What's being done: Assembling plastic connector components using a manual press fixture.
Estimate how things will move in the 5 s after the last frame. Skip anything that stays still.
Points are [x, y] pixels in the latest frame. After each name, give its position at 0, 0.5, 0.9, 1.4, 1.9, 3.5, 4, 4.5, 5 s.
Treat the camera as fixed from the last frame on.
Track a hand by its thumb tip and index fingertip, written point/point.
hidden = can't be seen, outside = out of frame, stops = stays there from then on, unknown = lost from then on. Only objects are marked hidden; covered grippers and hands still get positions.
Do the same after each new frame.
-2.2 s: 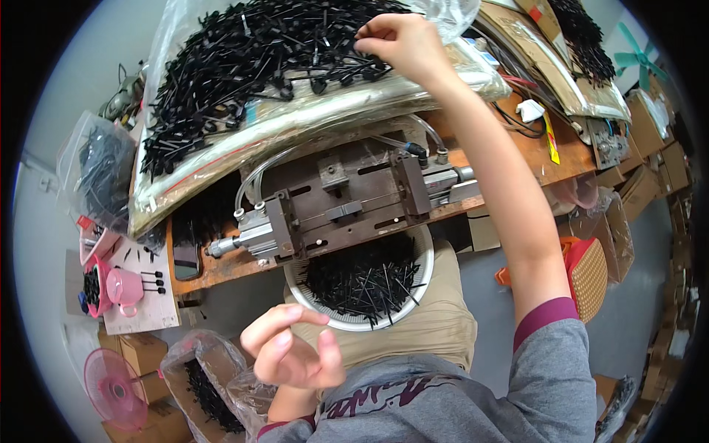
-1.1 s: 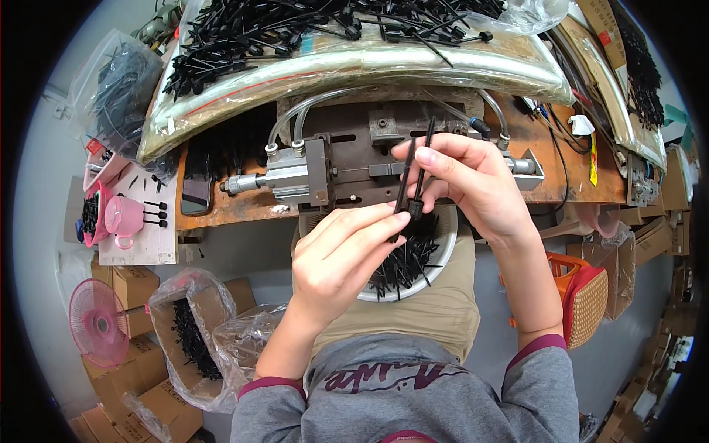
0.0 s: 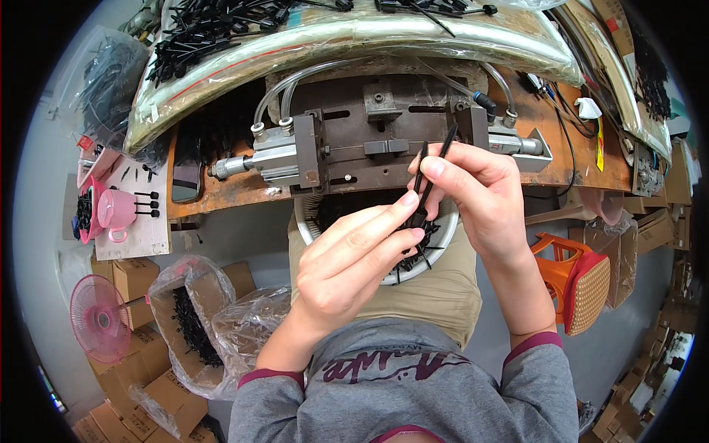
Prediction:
black plastic connector stem: [418, 186] [387, 155] [387, 146] [386, 144] hidden hidden hidden hidden hidden
black plastic connector stem: [434, 174] [452, 173] [443, 205] [438, 205] [390, 165] [387, 145] [387, 141] [383, 159] hidden
black plastic connector stem: hidden hidden hidden hidden hidden hidden hidden outside [389, 139]
left hand: [409, 256]/[412, 227] [389, 209]/[391, 189] [387, 198]/[392, 179] [393, 199]/[391, 183] [392, 217]/[391, 187] [350, 8]/outside [363, 1]/outside [334, 4]/outside [389, 200]/[394, 177]
right hand: [427, 160]/[408, 167] [433, 182]/[435, 176] [424, 194]/[445, 202] [421, 193]/[441, 201] [425, 68]/[422, 66] [396, 201]/[398, 188] [396, 199]/[396, 187] [407, 123]/[419, 109] [434, 7]/outside

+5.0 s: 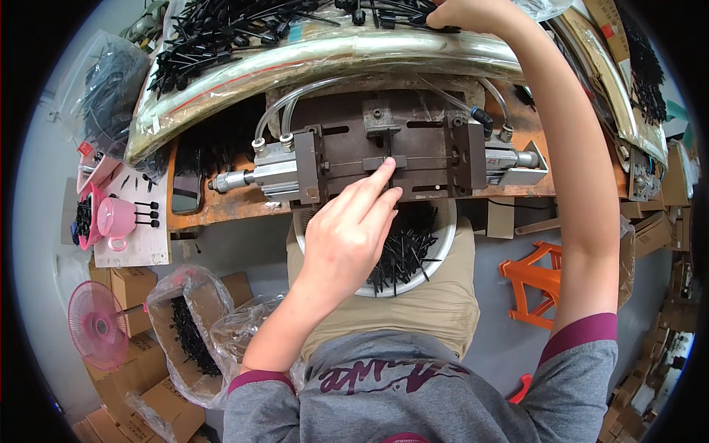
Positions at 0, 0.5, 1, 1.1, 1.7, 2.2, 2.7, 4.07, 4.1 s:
black plastic connector stem: hidden hidden hidden [469, 10] [421, 173] [385, 165] [386, 160] hidden hidden
black plastic connector stem: hidden hidden hidden hidden [443, 182] [460, 191] [444, 211] [427, 232] [427, 232]
black plastic connector stem: hidden hidden hidden hidden [462, 184] [476, 194] [456, 188] [474, 208] [474, 208]
left hand: [388, 214]/[393, 192] [384, 216]/[387, 198] [391, 215]/[392, 197] [388, 215]/[389, 198] [410, 224]/[405, 198] [392, 221]/[392, 202] [391, 216]/[388, 197] [406, 291]/[409, 264] [406, 290]/[409, 264]
right hand: [433, 21]/[433, 1] [433, 15]/[442, 5] outside/[476, 2] outside [408, 182]/[417, 198] [451, 194]/[442, 178] [441, 193]/[429, 192] [441, 204]/[423, 201] [440, 205]/[423, 202]

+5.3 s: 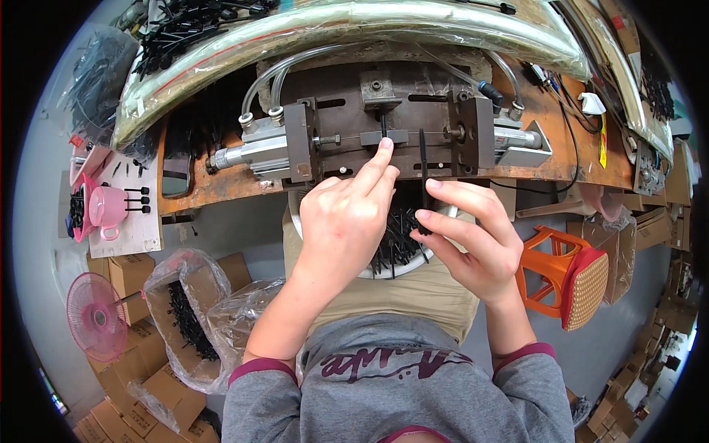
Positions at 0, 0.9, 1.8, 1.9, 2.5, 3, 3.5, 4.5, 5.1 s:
black plastic connector stem: [424, 183] [385, 131] hidden hidden hidden hidden hidden hidden hidden
black plastic connector stem: hidden outside [397, 114] [391, 139] [387, 135] [383, 136] hidden hidden hidden
black plastic connector stem: hidden hidden hidden hidden hidden [429, 129] [385, 143] [388, 187] [335, 230]
black plastic connector stem: hidden hidden hidden hidden hidden hidden [466, 144] [449, 180] [421, 192]
black plastic connector stem: hidden hidden hidden hidden hidden hidden [475, 148] [458, 157] [431, 174]
left hand: [385, 192]/[384, 176] outside [395, 171]/[397, 139] [393, 192]/[396, 166] [389, 195]/[391, 175] [419, 215]/[404, 157] [386, 205]/[389, 182] [399, 232]/[396, 213] [401, 249]/[395, 209]
right hand: [417, 237]/[423, 216] [393, 199]/[399, 187] outside outside outside [442, 139]/[433, 98] [474, 150]/[461, 123] [430, 187]/[442, 184] [408, 207]/[415, 202]

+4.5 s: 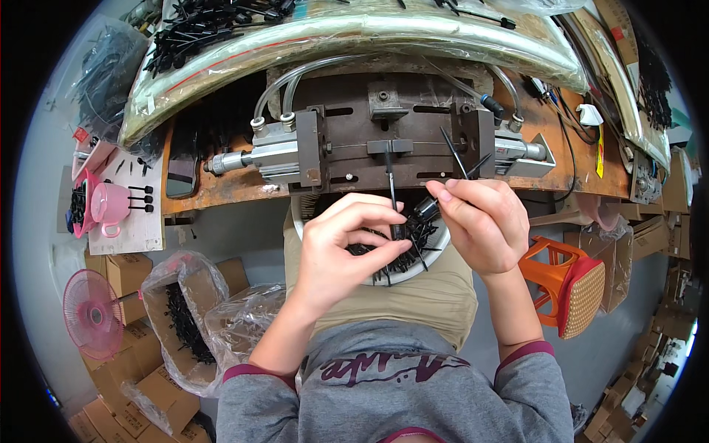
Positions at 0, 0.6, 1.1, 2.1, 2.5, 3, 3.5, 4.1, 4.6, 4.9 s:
black plastic connector stem: [393, 194] [341, 234] hidden hidden [329, 215] [344, 216] [369, 235] [412, 180] hidden hidden
black plastic connector stem: [452, 188] [424, 199] [391, 148] hidden hidden hidden hidden hidden hidden hidden
black plastic connector stem: [461, 166] [434, 182] [498, 165] [407, 161] [391, 147] [392, 145] hidden hidden hidden hidden
left hand: [402, 237]/[400, 219] [404, 254]/[399, 215] [387, 207]/[389, 190] [386, 243]/[370, 231] [340, 220]/[368, 224] [343, 214]/[378, 212] [364, 232]/[402, 240] [402, 210]/[408, 226] unknown
right hand: [433, 195]/[445, 191] [412, 213]/[420, 208] [466, 207]/[492, 157] [412, 212]/[413, 191] [398, 199]/[396, 185] [407, 206]/[402, 189] [379, 200]/[359, 197] [442, 113]/[422, 121] [495, 132]/[476, 130] [473, 171]/[462, 163]

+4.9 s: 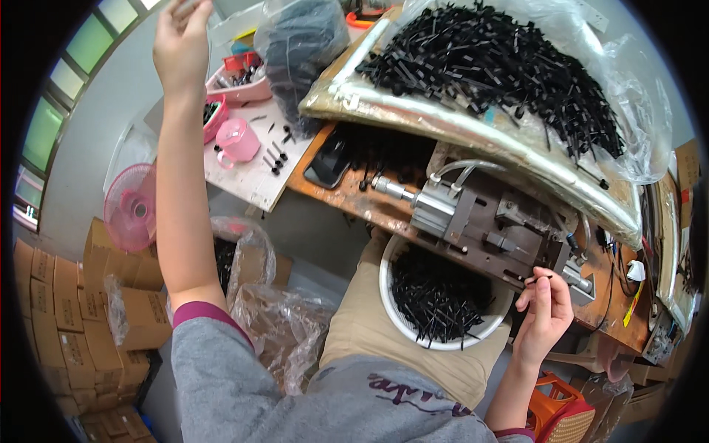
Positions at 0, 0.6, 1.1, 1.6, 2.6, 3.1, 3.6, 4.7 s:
black plastic connector stem: [271, 167] [266, 164] [281, 181] [469, 286] [468, 298] [470, 299] [474, 297] [491, 238]
left hand: [190, 2]/outside [274, 172]/[260, 167] [286, 185]/[279, 178] [463, 314]/[474, 293] [451, 331]/[463, 312] [452, 333]/[464, 314] [449, 327]/[465, 312] [476, 281]/[484, 269]
right hand: [543, 279]/[538, 272] [518, 284]/[520, 274] [508, 287]/[508, 278] [512, 269]/[500, 266] [511, 270]/[494, 269] [510, 274]/[494, 272] [510, 275]/[495, 271] [566, 145]/[572, 142]

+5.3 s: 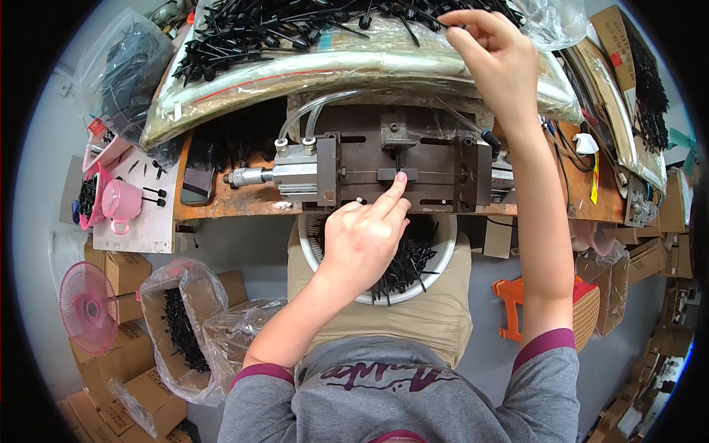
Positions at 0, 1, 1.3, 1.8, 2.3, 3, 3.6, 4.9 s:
black plastic connector stem: [434, 22] [399, 171] [398, 169] [394, 185] hidden hidden hidden hidden
black plastic connector stem: hidden hidden [366, 17] [355, 37] [397, 165] [397, 184] [398, 176] hidden
bunch of black connector stems: hidden hidden hidden hidden hidden [438, 11] [460, 24] [453, 181]
left hand: [400, 224]/[400, 209] [334, 16]/[333, 7] [353, 9]/outside [365, 67]/[372, 26] [387, 230]/[397, 203] [388, 239]/[394, 220] [394, 226]/[397, 212] [406, 251]/[416, 227]
right hand: [449, 34]/[448, 17] [402, 224]/[402, 210] [401, 223]/[402, 210] [411, 133]/[423, 120] [441, 10]/outside [447, 25]/[422, 3] [450, 26]/[448, 10] [458, 169]/[442, 133]

